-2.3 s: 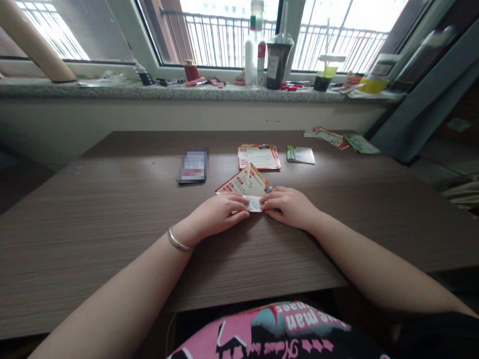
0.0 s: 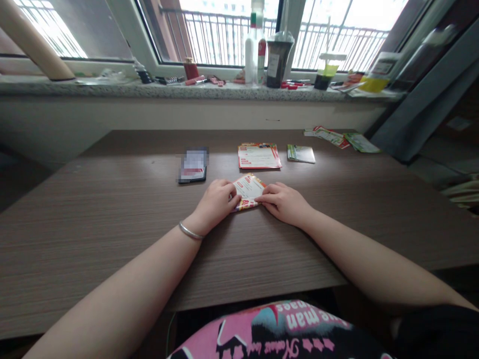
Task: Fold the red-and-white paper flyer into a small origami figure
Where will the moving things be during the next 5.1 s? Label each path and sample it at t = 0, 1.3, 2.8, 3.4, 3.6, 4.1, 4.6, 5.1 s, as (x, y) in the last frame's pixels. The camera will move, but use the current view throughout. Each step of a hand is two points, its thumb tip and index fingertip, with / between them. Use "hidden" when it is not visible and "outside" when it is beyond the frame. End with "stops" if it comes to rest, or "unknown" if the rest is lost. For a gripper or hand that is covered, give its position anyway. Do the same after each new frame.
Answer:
left hand: (240, 195)/(235, 199) (241, 197)/(239, 200) (250, 214)/(253, 199) (251, 215)/(256, 200) (251, 216)/(256, 200) (240, 200)/(241, 184) (245, 203)/(246, 210) (238, 197)/(235, 203)

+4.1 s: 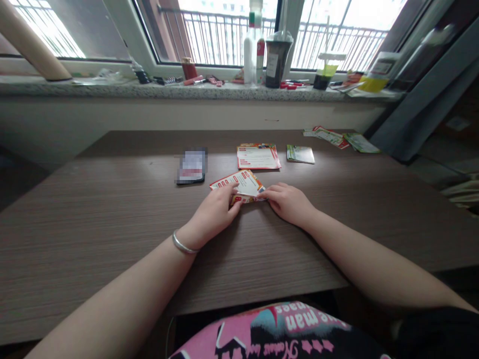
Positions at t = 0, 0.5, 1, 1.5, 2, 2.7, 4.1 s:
left hand: (240, 202)/(240, 186) (245, 205)/(246, 213) (238, 199)/(234, 205) (236, 199)/(232, 202) (235, 198)/(234, 199) (242, 209)/(245, 205) (246, 215)/(253, 201)
right hand: (269, 200)/(258, 198) (270, 203)/(264, 207) (263, 203)/(256, 200) (260, 205)/(254, 205) (260, 204)/(253, 204) (262, 203)/(257, 203) (270, 206)/(265, 205)

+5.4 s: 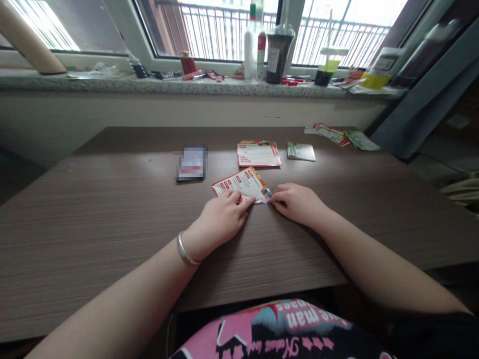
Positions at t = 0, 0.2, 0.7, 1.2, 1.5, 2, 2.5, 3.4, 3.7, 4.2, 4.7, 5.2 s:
left hand: (247, 213)/(254, 199) (247, 213)/(255, 199) (247, 212)/(255, 199) (247, 212)/(255, 199) (249, 213)/(259, 197) (248, 214)/(257, 199) (237, 212)/(245, 200) (222, 209)/(227, 210) (235, 205)/(241, 202) (247, 210)/(254, 201) (239, 208)/(241, 208) (227, 203)/(227, 207)
right hand: (274, 203)/(269, 204) (276, 203)/(272, 205) (286, 203)/(282, 205) (270, 208)/(261, 205) (268, 206)/(260, 201) (267, 206)/(260, 203) (268, 206)/(261, 204) (267, 208)/(262, 204) (267, 206)/(263, 203) (264, 206)/(254, 201) (271, 203)/(261, 201) (287, 197)/(278, 203)

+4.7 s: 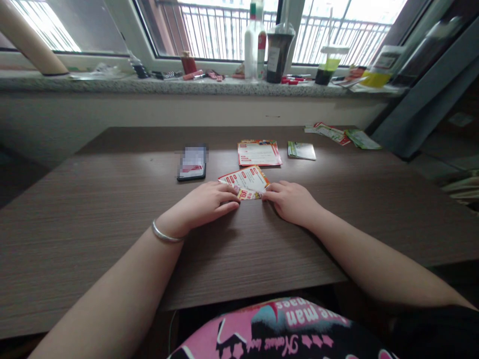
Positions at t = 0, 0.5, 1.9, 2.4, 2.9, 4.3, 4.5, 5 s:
red-and-white paper flyer: (246, 182) (246, 185) (250, 206) (256, 204) (256, 201) (269, 190) stops
left hand: (239, 206)/(241, 206) (228, 200)/(228, 205) (238, 204)/(245, 198) (245, 220)/(250, 199) (247, 220)/(252, 197) (248, 216)/(258, 195) (251, 221)/(260, 193) (253, 225)/(265, 204)
right hand: (271, 200)/(262, 199) (288, 195)/(278, 201) (268, 216)/(260, 209) (267, 218)/(260, 207) (267, 227)/(260, 204) (277, 191)/(284, 201) (280, 189)/(286, 198) (278, 192)/(284, 196)

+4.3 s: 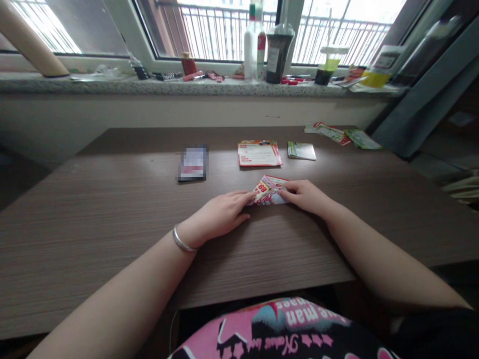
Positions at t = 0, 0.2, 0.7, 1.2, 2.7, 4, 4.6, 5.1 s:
left hand: (248, 216)/(258, 196) (251, 222)/(260, 194) (254, 225)/(266, 204) (250, 220)/(263, 201) (252, 215)/(260, 205) (249, 210)/(253, 208) (243, 209)/(249, 211) (247, 210)/(262, 204)
right hand: (277, 192)/(285, 202) (280, 190)/(287, 198) (279, 192)/(285, 197) (282, 188)/(286, 191) (264, 197)/(267, 197) stops

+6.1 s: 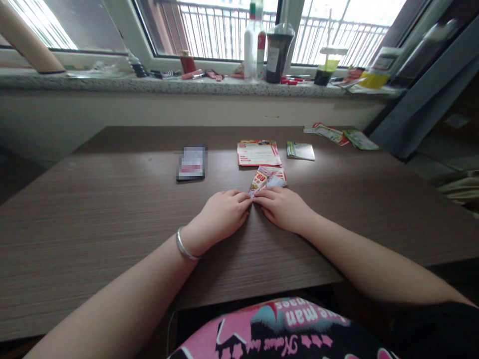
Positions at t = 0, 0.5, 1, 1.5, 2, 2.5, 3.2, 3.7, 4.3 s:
left hand: (248, 211)/(253, 203) (248, 211)/(252, 205) (248, 210)/(252, 205) (245, 210)/(252, 206) (244, 210)/(252, 207) (246, 210)/(252, 206) (249, 209)/(255, 205) (241, 211)/(248, 211) (240, 205)/(244, 199)
right hand: (262, 208)/(252, 202) (262, 207)/(253, 202) (264, 206)/(253, 202) (276, 194)/(266, 194) (286, 189)/(277, 189) (292, 184)/(286, 185) (268, 201)/(258, 200) stops

